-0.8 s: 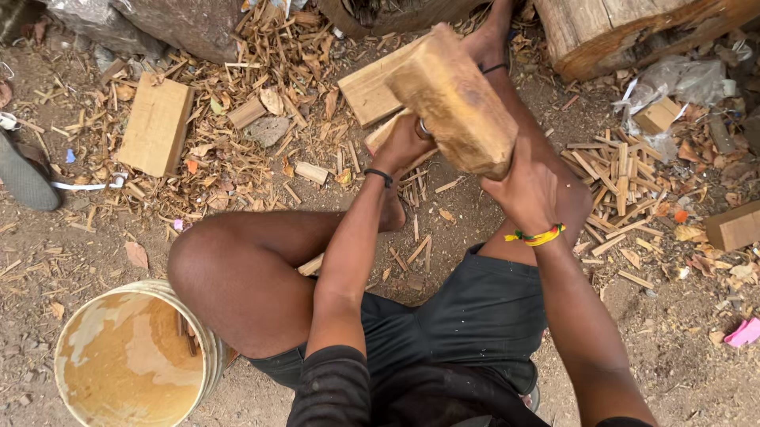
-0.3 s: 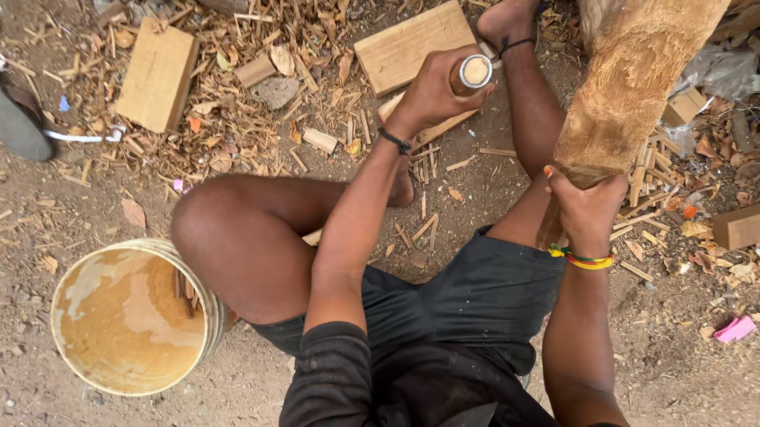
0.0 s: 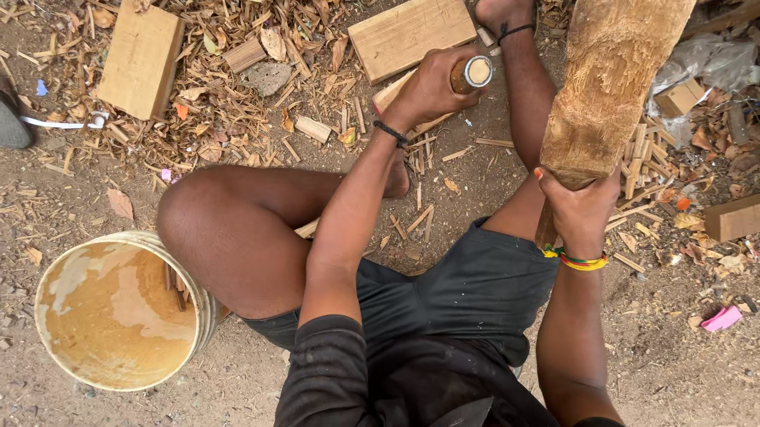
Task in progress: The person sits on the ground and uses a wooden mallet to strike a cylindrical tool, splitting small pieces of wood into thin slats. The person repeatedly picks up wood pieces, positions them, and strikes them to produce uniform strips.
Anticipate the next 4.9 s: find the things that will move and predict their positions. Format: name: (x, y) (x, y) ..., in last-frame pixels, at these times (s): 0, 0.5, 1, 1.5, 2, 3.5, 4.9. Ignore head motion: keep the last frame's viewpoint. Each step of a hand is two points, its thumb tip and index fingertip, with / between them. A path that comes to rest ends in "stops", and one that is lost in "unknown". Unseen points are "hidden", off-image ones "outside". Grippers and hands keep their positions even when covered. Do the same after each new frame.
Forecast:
wooden mallet: (612, 83) (594, 90) (649, 90) (686, 87) (522, 69) (535, 77) (631, 206)
chisel with metal-ringed cylindrical handle: (471, 75) (459, 55) (486, 74) (450, 54) (447, 93) (455, 82) (466, 65)
left hand: (484, 94)/(482, 60) (477, 89)/(478, 66) (496, 97)/(491, 74) (474, 79)/(466, 61) (459, 118)/(460, 91) (470, 104)/(466, 77) (490, 92)/(477, 72)
right hand: (541, 171)/(583, 146) (540, 169)/(593, 142) (598, 155)/(677, 103) (624, 139)/(667, 114) (549, 150)/(613, 88) (555, 147)/(617, 98) (589, 254)/(609, 251)

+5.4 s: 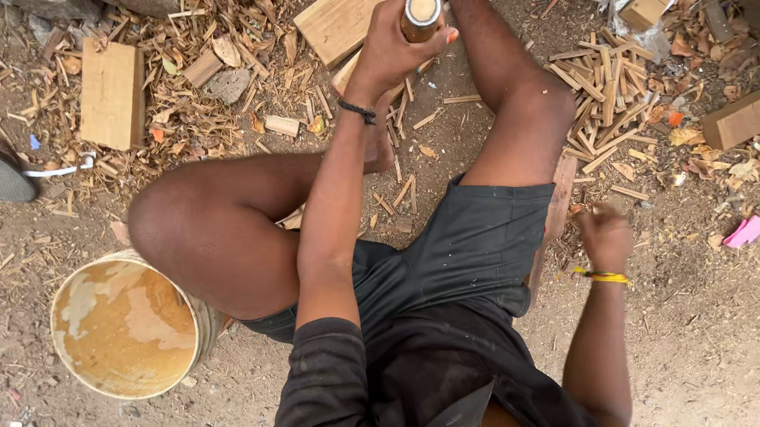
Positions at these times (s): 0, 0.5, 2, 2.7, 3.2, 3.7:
chisel with metal-ringed cylindrical handle: (420, 17) (374, 3) (280, 18) (292, 16) (321, 20) (341, 19)
bunch of thin wood slats: hidden (409, 89) (422, 74) (439, 90) (444, 54) (418, 72)
left hand: (454, 35)/(437, 22) outside (306, 3)/(289, 4) (320, 7)/(301, 4) (349, 16)/(333, 14) (363, 17)/(342, 4)
right hand: (576, 209)/(593, 205) (543, 92)/(553, 74) (433, 95)/(435, 82) (435, 107)/(448, 109) (458, 70)/(454, 72) (427, 88)/(431, 80)

